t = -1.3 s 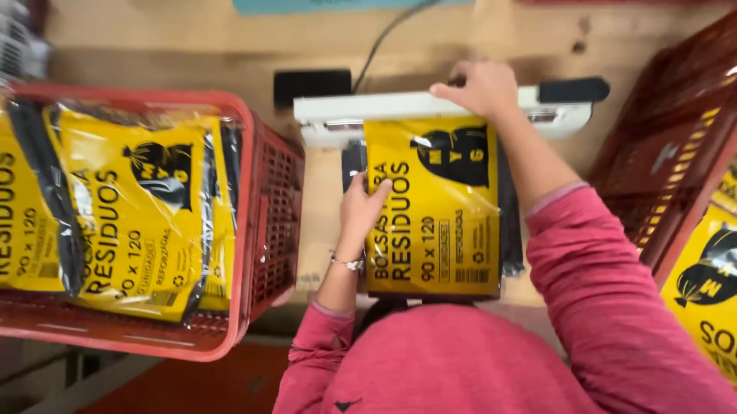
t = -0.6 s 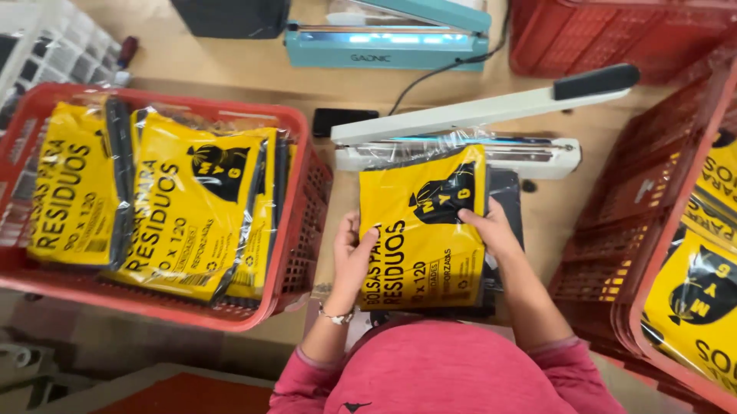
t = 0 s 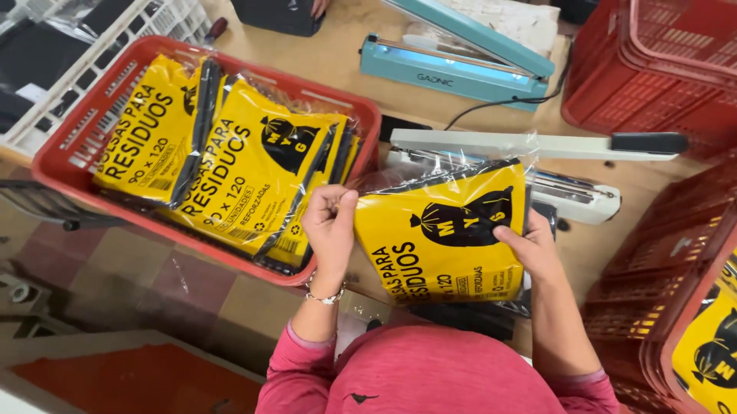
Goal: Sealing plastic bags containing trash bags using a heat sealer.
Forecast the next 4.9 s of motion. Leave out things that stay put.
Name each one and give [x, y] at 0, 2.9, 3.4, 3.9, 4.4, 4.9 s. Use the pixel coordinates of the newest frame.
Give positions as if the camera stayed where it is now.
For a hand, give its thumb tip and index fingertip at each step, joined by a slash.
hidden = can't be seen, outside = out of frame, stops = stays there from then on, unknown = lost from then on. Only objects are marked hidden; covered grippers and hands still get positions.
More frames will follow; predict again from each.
yellow trash bag pack: [443, 232] [261, 171] stops
yellow trash bag pack: [712, 351] hidden [723, 254] [485, 276] [484, 264] [484, 255]
left hand: [355, 194]/[352, 194] [444, 264]/[438, 269] [551, 215]/[515, 138] [451, 224]/[437, 216] [436, 188]/[438, 194] [435, 178]/[428, 182]

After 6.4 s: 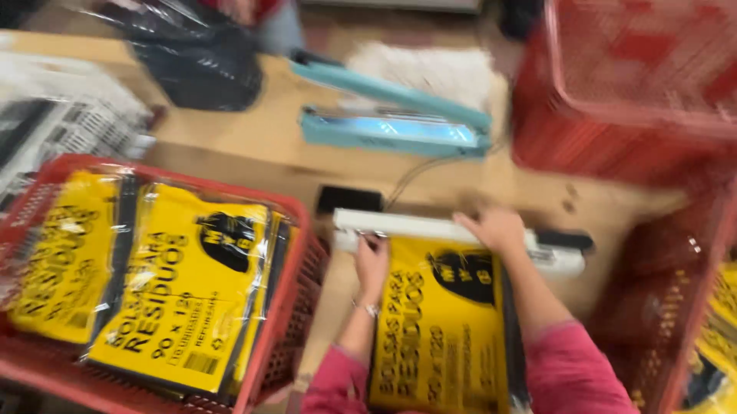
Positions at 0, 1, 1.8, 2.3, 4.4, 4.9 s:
white heat sealer with black handle: [458, 236] [462, 233] [461, 238] [461, 231] [484, 402] [484, 402]
yellow trash bag pack: [441, 322] [445, 294] [447, 329] [444, 319] [207, 289] [207, 289]
yellow trash bag pack: [716, 368] [716, 368] [716, 368] [716, 368] [716, 368] outside
left hand: [385, 241]/[377, 243] [401, 268]/[386, 263] [408, 297]/[386, 291] [405, 309]/[382, 297] [293, 394]/[299, 389] [426, 408]/[431, 403]
right hand: [457, 216]/[479, 218] [455, 219]/[476, 221] [459, 225]/[488, 235] [455, 220]/[485, 221] [714, 318]/[720, 317] outside

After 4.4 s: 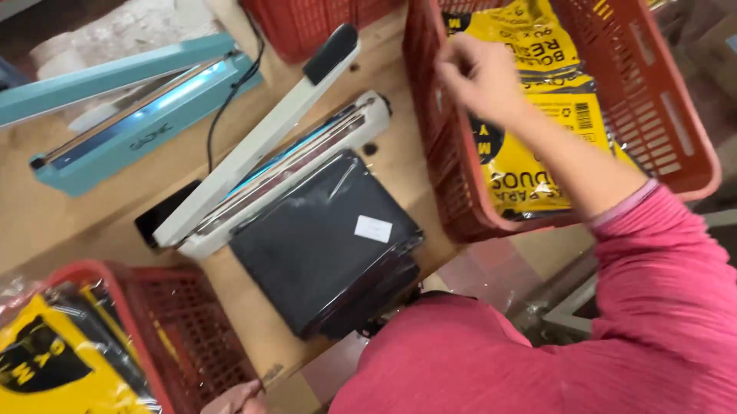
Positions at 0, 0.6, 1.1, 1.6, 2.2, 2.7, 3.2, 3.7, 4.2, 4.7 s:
white heat sealer with black handle: [276, 161] [276, 161] [276, 161] [276, 161] [276, 161] [276, 161] [276, 161] [236, 179] [276, 182] [271, 180]
yellow trash bag pack: [547, 155] [542, 135] [373, 93] [321, 272] [337, 255] [336, 256] [343, 246] [345, 248] [346, 255] [319, 223]
left hand: [258, 394]/[261, 386] [301, 324]/[299, 318] [295, 241]/[206, 213] [211, 263]/[218, 258] [230, 236]/[241, 237] [247, 245]/[246, 246] [248, 230]/[245, 219] [241, 230]/[238, 236] [244, 234]/[239, 238] [270, 241]/[254, 244]
right hand: [443, 81]/[446, 77] [544, 85]/[516, 55] [488, 22]/outside [319, 178]/[333, 175] [339, 159]/[341, 160] [334, 158]/[340, 154] [327, 146]/[324, 147] [274, 152]/[283, 150] [274, 166]/[309, 148] [267, 168]/[293, 148]

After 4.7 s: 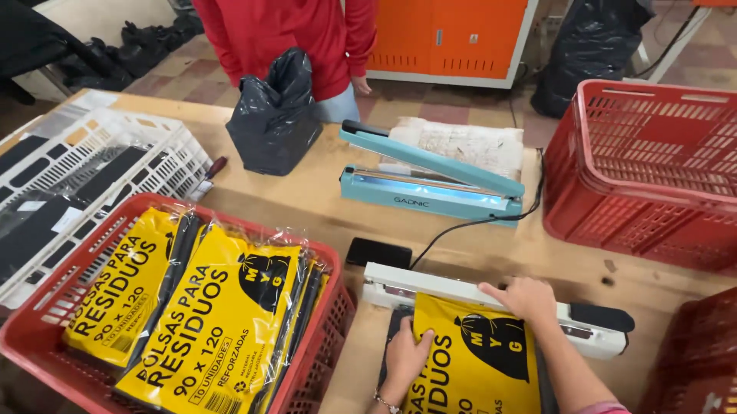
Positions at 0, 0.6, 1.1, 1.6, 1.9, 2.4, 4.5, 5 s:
white heat sealer with black handle: [493, 305] [487, 302] [474, 307] [466, 297] [470, 302] [475, 306] [439, 275] [439, 275]
yellow trash bag pack: [474, 362] [474, 365] [465, 412] [459, 400] [462, 398] [467, 393] hidden [169, 322]
yellow trash bag pack: hidden hidden hidden outside outside outside outside [673, 337]
left hand: [429, 334]/[413, 322] [429, 333]/[415, 324] [425, 344]/[411, 340] [426, 342]/[408, 333] [424, 354]/[404, 344] [419, 374]/[416, 359] outside [535, 318]/[542, 303]
right hand: [482, 288]/[507, 291] [480, 288]/[503, 293] [475, 290]/[501, 300] [475, 290]/[496, 297] [476, 287]/[497, 293] [512, 298]/[523, 264] outside unknown

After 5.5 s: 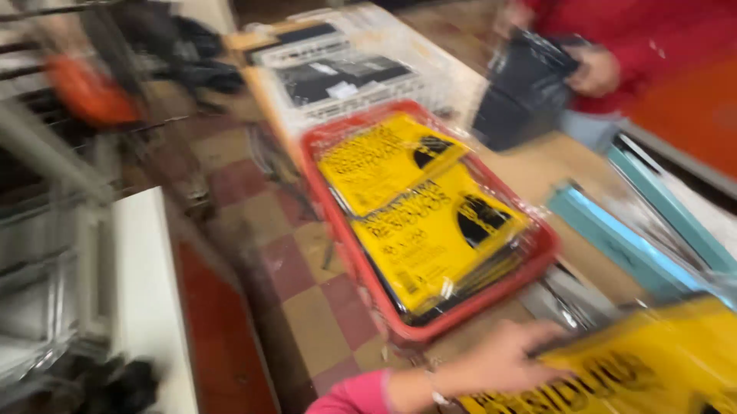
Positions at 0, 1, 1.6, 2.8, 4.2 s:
white heat sealer with black handle: [570, 301] [570, 301] [570, 301] [631, 349] [588, 296]
yellow trash bag pack: [628, 368] [531, 413] [524, 410] outside [573, 350]
left hand: [565, 374]/[566, 340] [548, 312]/[540, 322] [523, 310]/[525, 312] [544, 303]/[533, 305] [561, 325]/[535, 320]
right hand: [678, 383]/[680, 370] outside outside [652, 327]/[673, 358] [630, 322]/[636, 332]

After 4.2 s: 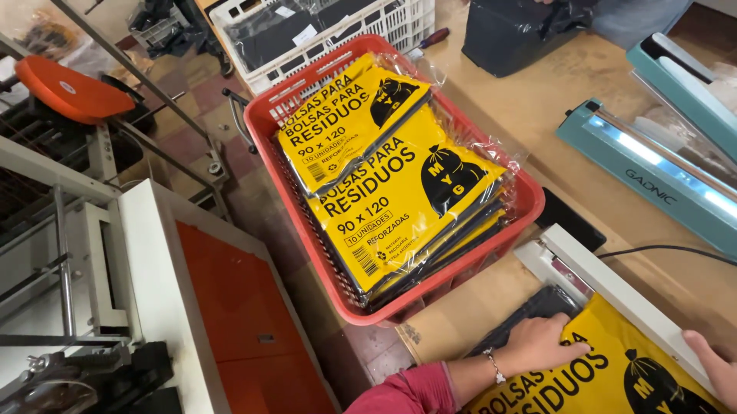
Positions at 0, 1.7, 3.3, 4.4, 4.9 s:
white heat sealer with black handle: [628, 305] outside stops
yellow trash bag pack: [599, 374] [571, 316] [458, 197] [476, 165] [476, 165]
left hand: [584, 348]/[556, 334] [519, 345]/[533, 328] [440, 210]/[449, 188] unknown

